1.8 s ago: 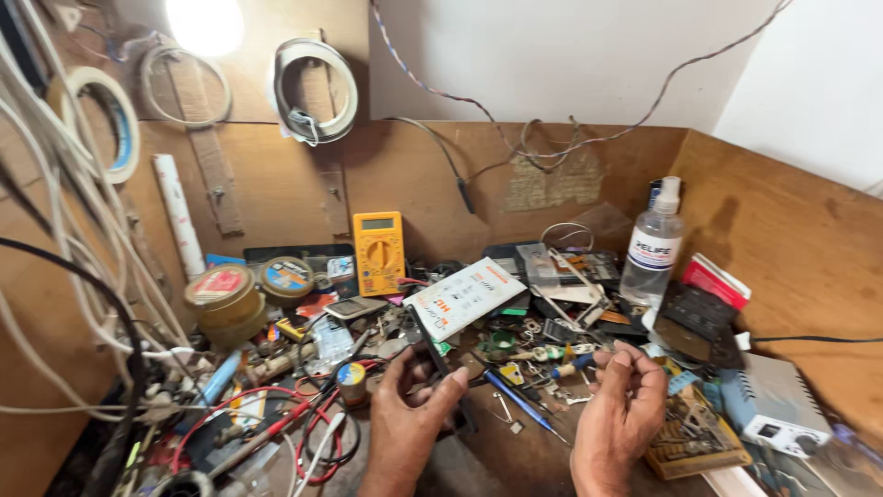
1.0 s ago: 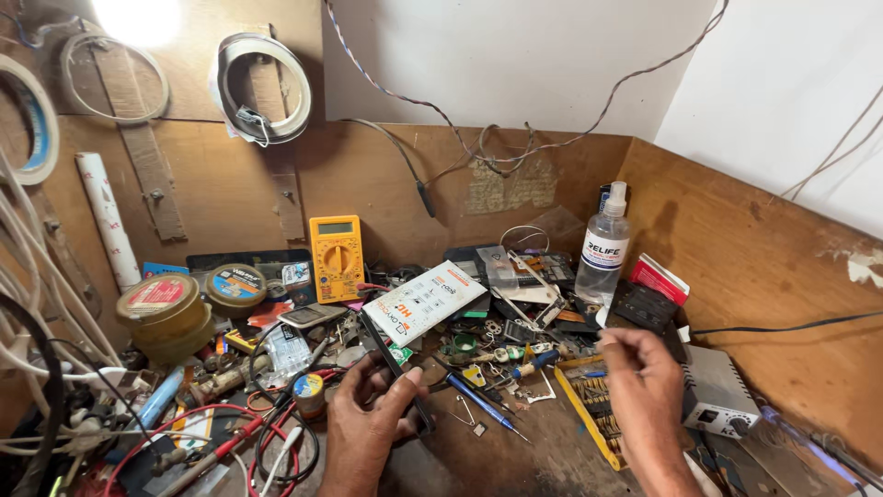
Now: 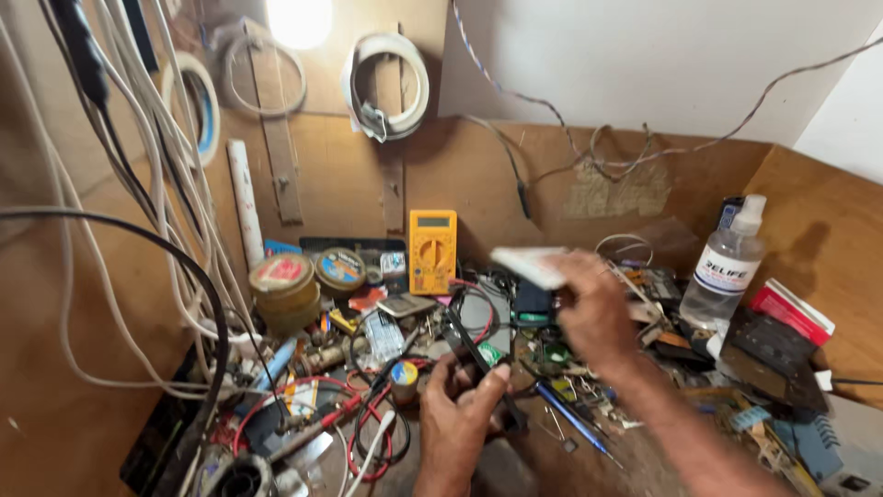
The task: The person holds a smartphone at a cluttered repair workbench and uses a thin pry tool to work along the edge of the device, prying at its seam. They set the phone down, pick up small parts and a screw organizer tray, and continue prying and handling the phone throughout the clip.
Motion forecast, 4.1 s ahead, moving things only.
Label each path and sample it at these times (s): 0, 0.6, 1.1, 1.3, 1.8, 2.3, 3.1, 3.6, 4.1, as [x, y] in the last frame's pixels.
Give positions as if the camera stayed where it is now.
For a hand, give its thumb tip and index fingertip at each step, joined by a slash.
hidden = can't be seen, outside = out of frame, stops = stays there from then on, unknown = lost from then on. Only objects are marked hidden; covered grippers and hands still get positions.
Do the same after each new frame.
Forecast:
black smartphone: [483, 367] [507, 382] [502, 377] [500, 380] [503, 365] [531, 355] [543, 387] [521, 413] [503, 440]
white screen protector packet: [538, 265] [590, 269] [600, 272] stops
round tin with red label: [283, 286] [283, 286] [283, 286] [283, 286] [283, 286] [283, 286] [283, 286] [301, 285] [332, 239]
left hand: [502, 370]/[481, 349] [529, 385]/[495, 351] [523, 373]/[495, 348] [520, 371]/[496, 349] [519, 369]/[496, 352] [511, 371]/[499, 360] [342, 306]/[252, 262] [354, 301]/[248, 240] [376, 258]/[305, 211]
right hand: [572, 292]/[549, 259] [629, 302]/[605, 264] [558, 336]/[559, 314] [540, 358]/[538, 336] [520, 366]/[520, 348] [547, 349]/[545, 355] [571, 367]/[567, 361] [556, 377]/[562, 372] [537, 386]/[543, 386]

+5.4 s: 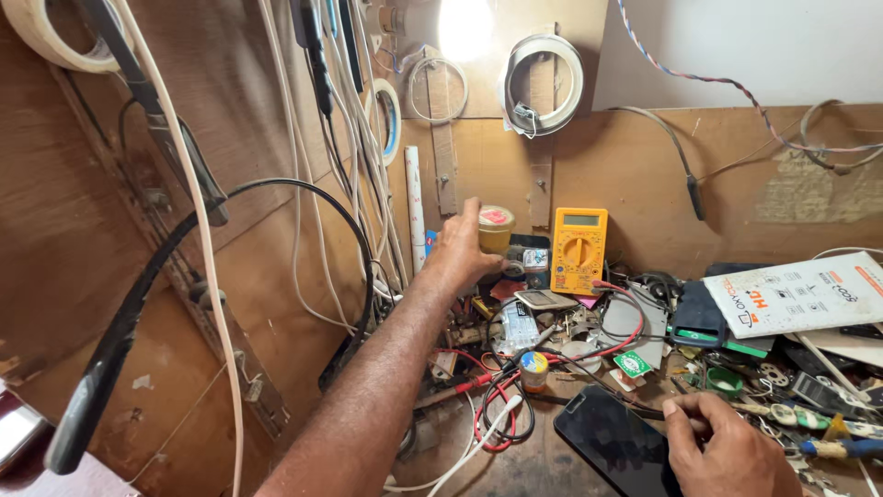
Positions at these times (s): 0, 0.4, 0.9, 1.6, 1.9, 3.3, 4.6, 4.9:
black smartphone: [617, 442] [618, 440] [613, 436] [622, 455] [633, 436] [631, 371] [601, 368] [585, 349]
round tin with red label: [493, 229] [482, 229] [441, 254] [431, 263] [426, 268] stops
left hand: [505, 265]/[479, 209] [489, 267]/[465, 202] [455, 283]/[415, 238] [489, 284]/[438, 212] [628, 404]/[589, 335] [634, 343]/[639, 356] [622, 349]/[598, 337] [594, 332]/[575, 321]
right hand: [669, 412]/[681, 410] [668, 413]/[682, 409] [668, 412]/[679, 408] [660, 411]/[671, 413] [617, 450]/[647, 418] [699, 426]/[688, 406] [761, 496]/[778, 489] outside/[768, 484]

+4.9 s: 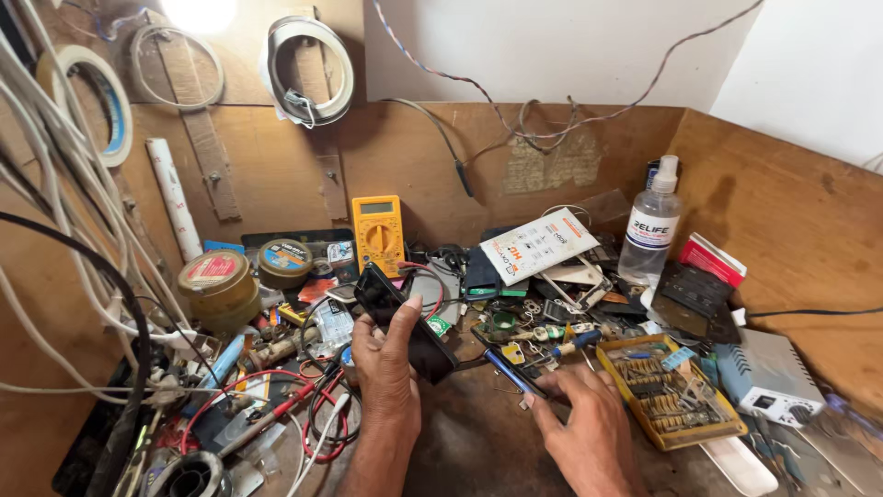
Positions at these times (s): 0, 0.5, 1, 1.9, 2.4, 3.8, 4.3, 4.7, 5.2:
black smartphone: [406, 323] [445, 344] [450, 338] stops
tangle of cables and red test leads: [270, 416] [270, 416] [270, 416] [270, 416] [270, 416] [251, 405] [251, 411] [256, 427] [275, 425]
left hand: [411, 306]/[393, 301] [473, 333]/[439, 327] [474, 326]/[431, 317] [463, 320]/[419, 309] [461, 321]/[416, 309] [466, 321]/[426, 316] stops
right hand: [533, 398]/[542, 382] [546, 394]/[555, 390] [556, 367]/[564, 370] outside [228, 487]/[193, 459] [178, 491]/[160, 458] [141, 461]/[181, 449] [179, 404]/[196, 397] [218, 386]/[216, 394]

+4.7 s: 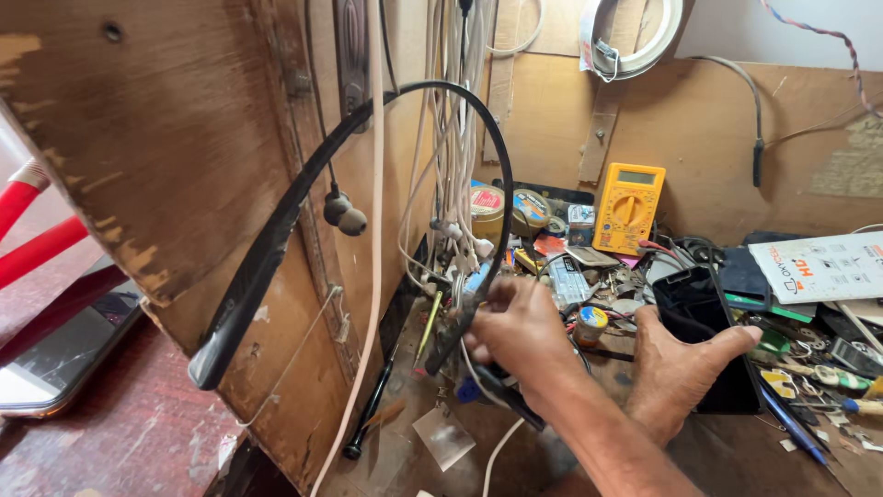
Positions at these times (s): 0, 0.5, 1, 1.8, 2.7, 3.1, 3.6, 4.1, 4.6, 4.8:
black smartphone: [705, 338] [707, 338] [706, 339] [700, 312] [709, 308] [686, 343] [632, 333] [624, 324] [606, 317] [604, 313]
thin metal pry tool: hidden hidden hidden hidden [576, 225] [620, 200] [687, 216] [666, 232] [786, 223] [759, 278]
tangle of cables and red test leads: [508, 352] [517, 357] [515, 328] stops
left hand: [752, 333]/[670, 308] [752, 333]/[674, 312] [752, 339]/[683, 316] [758, 330]/[733, 337] [752, 344]/[713, 348] [677, 281]/[672, 275] [632, 269]/[650, 277] [616, 255]/[623, 239] [584, 243]/[588, 230] [578, 242]/[575, 222]
right hand: [453, 308]/[462, 308] [482, 305]/[476, 311] [500, 275]/[502, 290] [523, 286]/[532, 276] [557, 220]/[552, 250] [635, 159]/[624, 198] [701, 170]/[694, 208] [662, 213]/[655, 230] [872, 179]/[821, 200] [814, 224]/[773, 250]

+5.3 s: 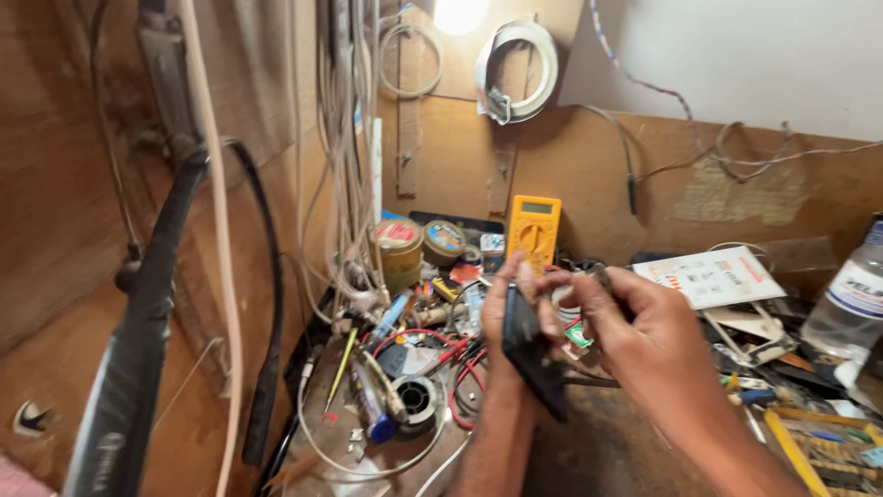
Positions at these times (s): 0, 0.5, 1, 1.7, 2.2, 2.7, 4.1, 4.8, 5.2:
black smartphone: [533, 352] [579, 392] [571, 386] [558, 379] [605, 352] [575, 334] [584, 342] [593, 357] [594, 359]
thin metal pry tool: [590, 280] hidden hidden hidden [658, 403] [700, 349] [656, 348] [621, 353] [621, 355]
small white tape ring: hidden hidden [366, 466] [369, 449] stops
left hand: [523, 270]/[527, 255] [569, 317]/[584, 309] [555, 304]/[574, 300] [557, 300]/[573, 299] [535, 304]/[554, 298] [592, 313]/[551, 297] [563, 287]/[555, 282] [559, 293]/[557, 303] [560, 294]/[557, 303]
right hand: [578, 283]/[565, 306] outside [361, 490]/[376, 450] [565, 435]/[590, 385] [625, 394]/[644, 393] [731, 314]/[683, 319] [664, 356]/[643, 352] [629, 356]/[620, 352] [630, 364]/[622, 357]

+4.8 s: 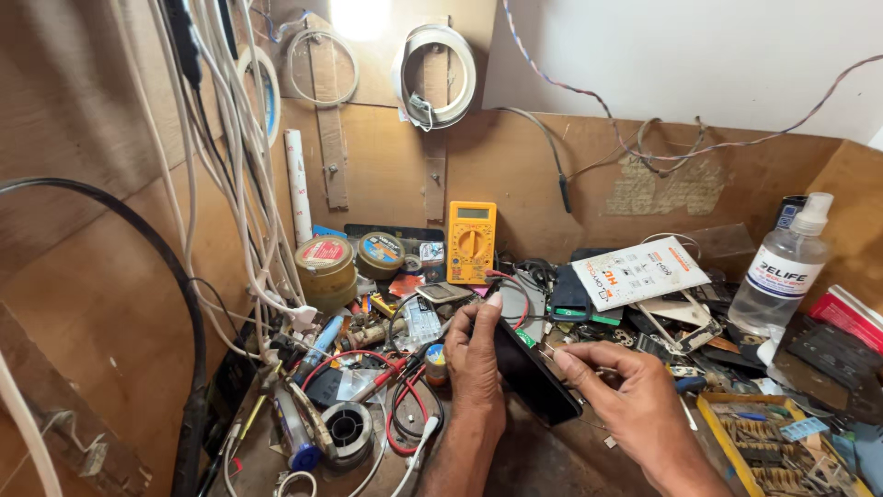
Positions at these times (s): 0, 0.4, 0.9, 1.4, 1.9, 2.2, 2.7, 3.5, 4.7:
thin metal pry tool: [555, 358] [554, 360] [552, 360] [585, 368] [577, 378] [576, 379] [576, 378] [577, 369] [579, 371]
left hand: [491, 302]/[492, 312] [493, 303]/[492, 312] [492, 305]/[495, 312] [504, 308]/[505, 319] [495, 305]/[497, 315] [497, 307]/[499, 317] [501, 304]/[502, 316] [508, 304]/[507, 316] [542, 351]/[515, 301]
right hand: [561, 361]/[554, 357] [561, 370]/[556, 362] [563, 371]/[560, 363] [582, 358]/[585, 351] [585, 386]/[578, 381] [583, 388]/[580, 381] [583, 386]/[581, 381] [586, 376]/[595, 374] [582, 382]/[591, 381]

